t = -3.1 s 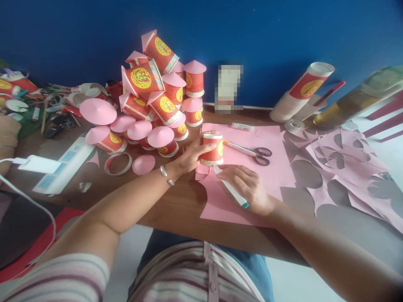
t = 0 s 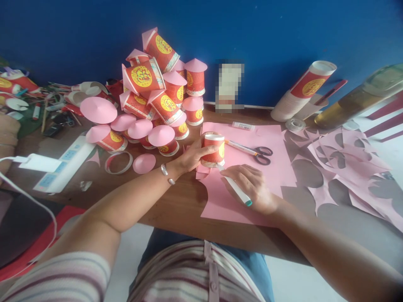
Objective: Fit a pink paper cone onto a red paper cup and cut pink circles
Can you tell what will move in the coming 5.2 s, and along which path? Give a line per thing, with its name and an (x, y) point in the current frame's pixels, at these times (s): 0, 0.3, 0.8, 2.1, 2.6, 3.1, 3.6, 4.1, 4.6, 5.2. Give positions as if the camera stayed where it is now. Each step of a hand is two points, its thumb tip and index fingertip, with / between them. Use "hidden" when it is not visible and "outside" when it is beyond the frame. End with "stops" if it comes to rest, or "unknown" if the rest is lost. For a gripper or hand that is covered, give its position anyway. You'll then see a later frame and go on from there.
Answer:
left hand: (221, 146)/(224, 142) (221, 146)/(221, 146) (215, 143)/(220, 133) (219, 146)/(225, 134) (221, 147)/(225, 134) (222, 148)/(225, 136) (221, 147)/(225, 135) (220, 147)/(225, 135) (218, 148)/(223, 134) (217, 146)/(221, 134)

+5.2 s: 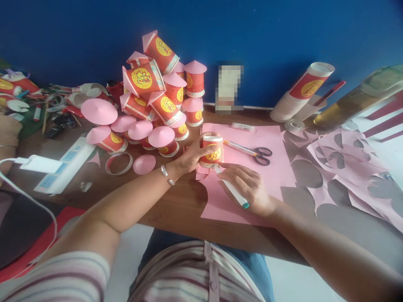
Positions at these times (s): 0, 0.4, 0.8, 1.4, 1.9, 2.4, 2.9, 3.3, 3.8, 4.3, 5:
white glue tube with teal end: (234, 192) (236, 194) (238, 192) (238, 188) (240, 190) (239, 186) (241, 188) (240, 188) (236, 198) (235, 197) (236, 194)
right hand: (228, 182)/(218, 177) (229, 185)/(217, 178) (227, 182)/(220, 176) (230, 178)/(220, 171) (230, 179)/(220, 171) (231, 175)/(222, 169) (230, 176)/(224, 172) (229, 177)/(223, 173) (227, 187)/(218, 184) (231, 187)/(216, 181) (227, 183)/(220, 178)

